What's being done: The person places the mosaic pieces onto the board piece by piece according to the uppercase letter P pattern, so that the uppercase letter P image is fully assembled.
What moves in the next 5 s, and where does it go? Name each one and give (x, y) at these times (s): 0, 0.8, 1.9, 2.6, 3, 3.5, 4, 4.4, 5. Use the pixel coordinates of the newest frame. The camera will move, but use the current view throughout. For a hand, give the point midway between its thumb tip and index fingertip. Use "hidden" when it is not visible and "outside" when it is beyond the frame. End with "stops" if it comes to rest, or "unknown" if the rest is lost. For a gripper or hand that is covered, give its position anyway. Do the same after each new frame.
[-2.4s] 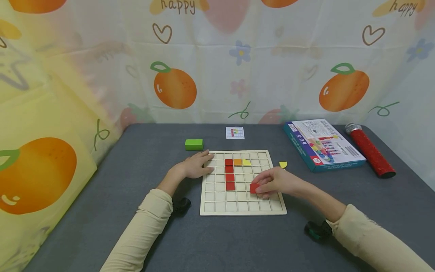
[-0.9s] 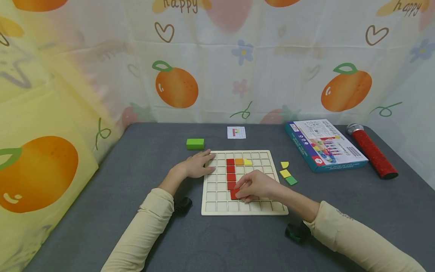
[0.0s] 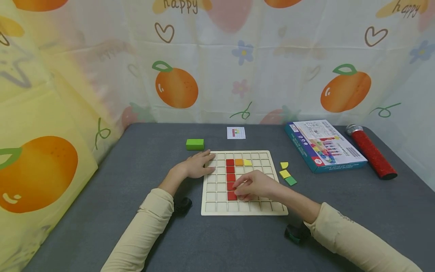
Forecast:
right hand: (230, 191) (249, 174) (277, 161) (289, 161) (288, 166) (285, 170) (281, 177) stops

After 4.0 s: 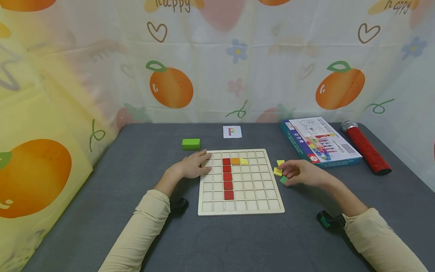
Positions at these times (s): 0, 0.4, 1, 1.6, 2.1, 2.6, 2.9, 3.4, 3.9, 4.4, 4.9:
green square tile: (284, 180) (284, 180) (287, 174) (281, 173) (272, 173) (260, 174) (254, 174) (247, 175) (243, 175) (240, 175) (238, 176)
right hand: (277, 175) (276, 177) (278, 174) (277, 170) (268, 170) (256, 171) (250, 171) (244, 172) (239, 172) (237, 173) (235, 173)

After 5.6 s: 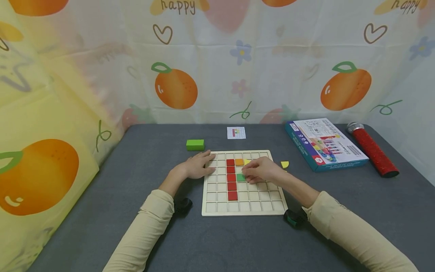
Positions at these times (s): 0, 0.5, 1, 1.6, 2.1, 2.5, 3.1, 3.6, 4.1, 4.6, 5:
right hand: (239, 171) (250, 159) (269, 142) (276, 143) (276, 148) (278, 149) (282, 160) (282, 163) (282, 160) (280, 157) (275, 157)

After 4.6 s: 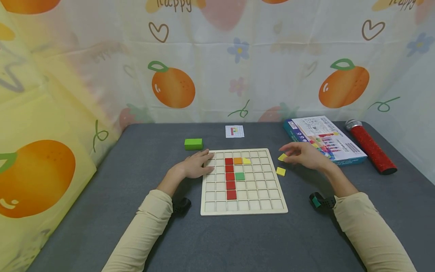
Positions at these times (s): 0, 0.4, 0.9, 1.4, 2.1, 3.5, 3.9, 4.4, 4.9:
yellow quarter-circle tile: (283, 157) (279, 158) (271, 162) (262, 172) (254, 174) (249, 175) stops
right hand: (278, 156) (273, 156) (265, 159) (256, 169) (248, 172) (244, 170) (245, 170) (254, 162) (265, 153)

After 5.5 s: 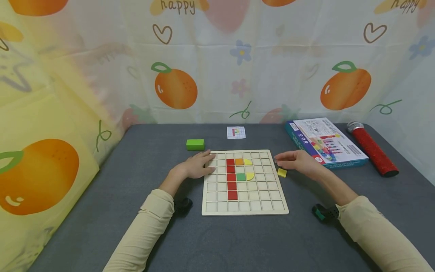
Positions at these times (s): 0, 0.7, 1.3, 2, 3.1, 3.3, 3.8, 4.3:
yellow square tile: (282, 172) (282, 173) (282, 169) (272, 165) (254, 166) (252, 167) (251, 167) hidden
right hand: (272, 160) (274, 170) (274, 169) (267, 164) (249, 165) stops

